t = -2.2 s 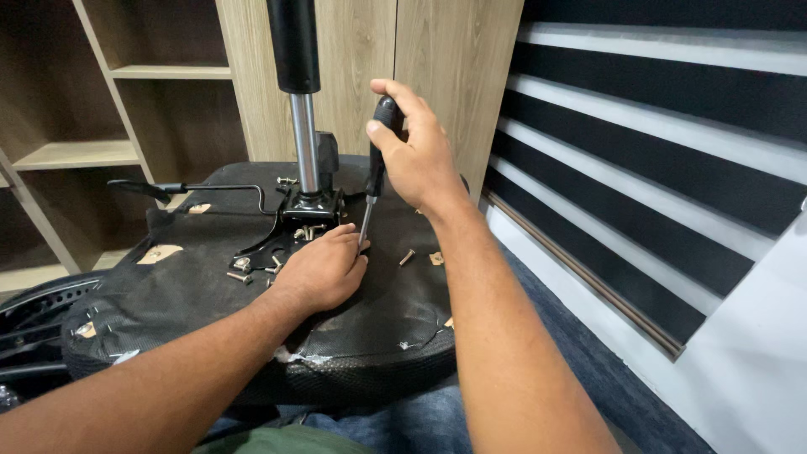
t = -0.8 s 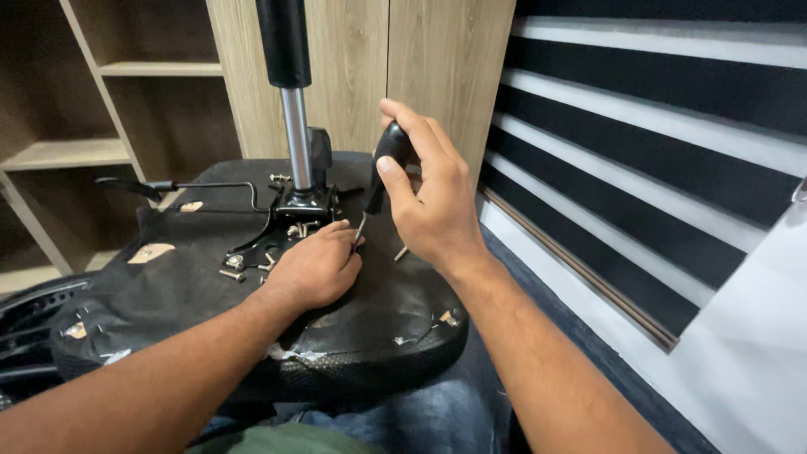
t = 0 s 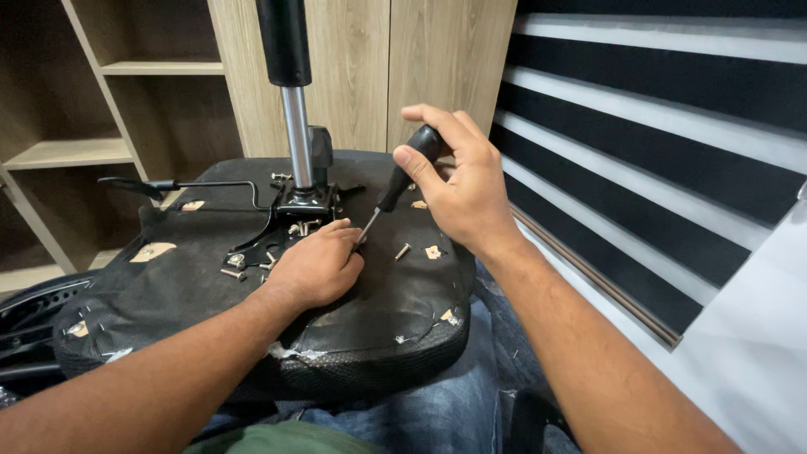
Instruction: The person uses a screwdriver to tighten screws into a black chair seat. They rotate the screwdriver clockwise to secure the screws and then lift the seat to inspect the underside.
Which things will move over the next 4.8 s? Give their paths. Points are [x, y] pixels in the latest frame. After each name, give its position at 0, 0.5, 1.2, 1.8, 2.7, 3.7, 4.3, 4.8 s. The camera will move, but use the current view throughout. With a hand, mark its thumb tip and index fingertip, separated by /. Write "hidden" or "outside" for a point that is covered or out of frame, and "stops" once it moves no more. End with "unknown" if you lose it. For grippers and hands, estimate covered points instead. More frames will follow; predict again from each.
black-handled screwdriver: [396, 187] [379, 177] [385, 177] [388, 176] [391, 179] [384, 181] [390, 181] [390, 178]
right hand: [398, 155]/[406, 117] [396, 153]/[379, 97] [394, 148]/[388, 87] [395, 154]/[400, 88] [392, 152]/[399, 105] [370, 152]/[381, 111] [376, 147]/[391, 103] [390, 150]/[398, 94]

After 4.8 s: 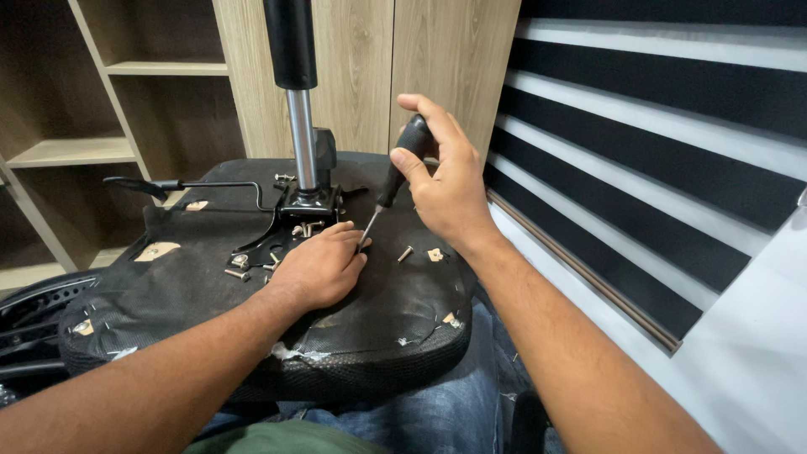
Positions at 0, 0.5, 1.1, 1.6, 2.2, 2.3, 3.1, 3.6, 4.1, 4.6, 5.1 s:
black-handled screwdriver: [392, 180] [386, 181] [374, 183] [376, 181] [380, 182] [376, 183] [382, 179] stops
right hand: [392, 153]/[400, 98] [390, 155]/[391, 93] [365, 157]/[369, 95] [370, 149]/[376, 85] [372, 157]/[379, 106] [369, 155]/[373, 100] [383, 149]/[378, 95] [393, 150]/[396, 98] [386, 148]/[386, 94] [388, 152]/[395, 91] [390, 140]/[395, 91]

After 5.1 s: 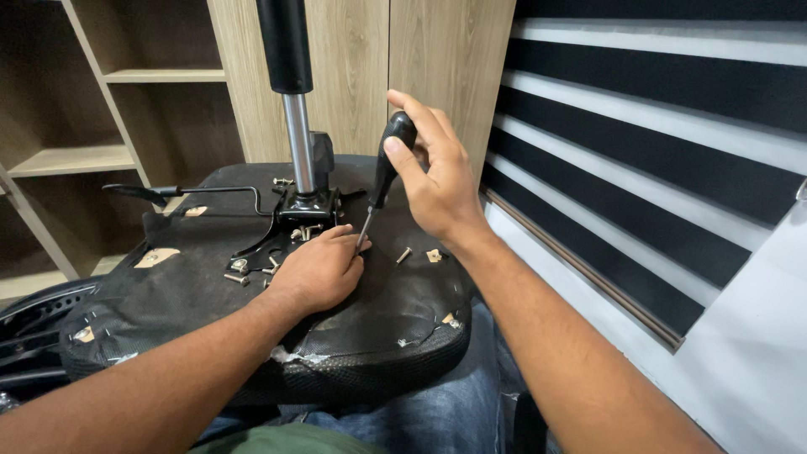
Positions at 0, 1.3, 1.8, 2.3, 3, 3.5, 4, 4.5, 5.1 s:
right hand: [387, 144]/[391, 95] [382, 158]/[383, 110] [376, 158]/[377, 99] [384, 160]/[385, 98] [380, 157]/[392, 110] [386, 157]/[384, 96] [359, 159]/[380, 114] [370, 152]/[388, 111] [370, 157]/[384, 111]

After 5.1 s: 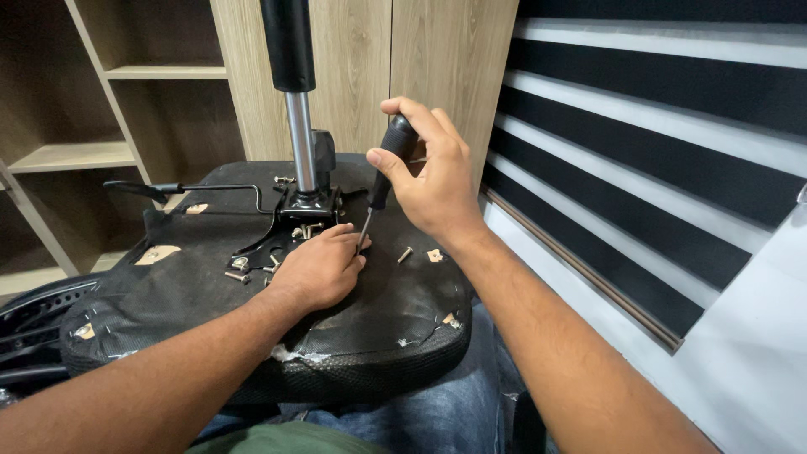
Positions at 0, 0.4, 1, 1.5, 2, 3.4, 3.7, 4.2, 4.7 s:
right hand: [372, 155]/[386, 109] [374, 163]/[378, 106] [374, 151]/[381, 109] [368, 157]/[374, 98] [382, 158]/[384, 98] [369, 148]/[387, 104] [373, 154]/[379, 86] [382, 147]/[378, 87] [379, 144]/[377, 93]

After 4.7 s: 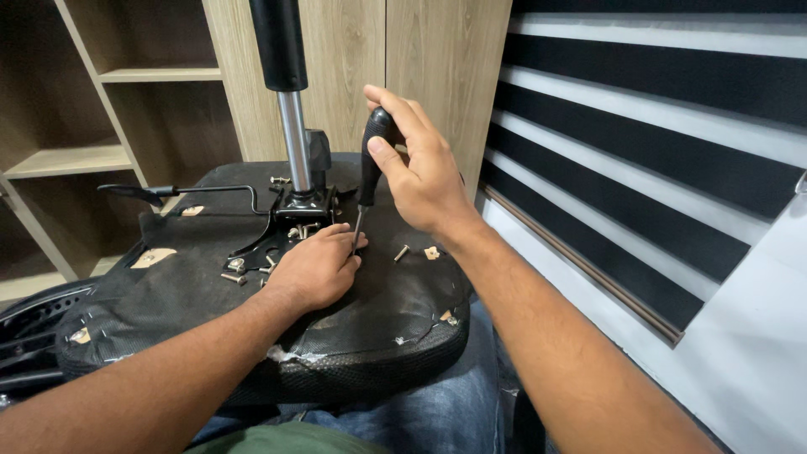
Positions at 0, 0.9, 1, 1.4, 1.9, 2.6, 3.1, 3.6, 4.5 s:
right hand: [372, 142]/[368, 91] [353, 155]/[362, 97] [357, 150]/[364, 93] [358, 157]/[365, 97] [372, 145]/[380, 97] [371, 141]/[381, 98] [367, 153]/[379, 97] [357, 161]/[372, 105] [365, 163]/[363, 103]

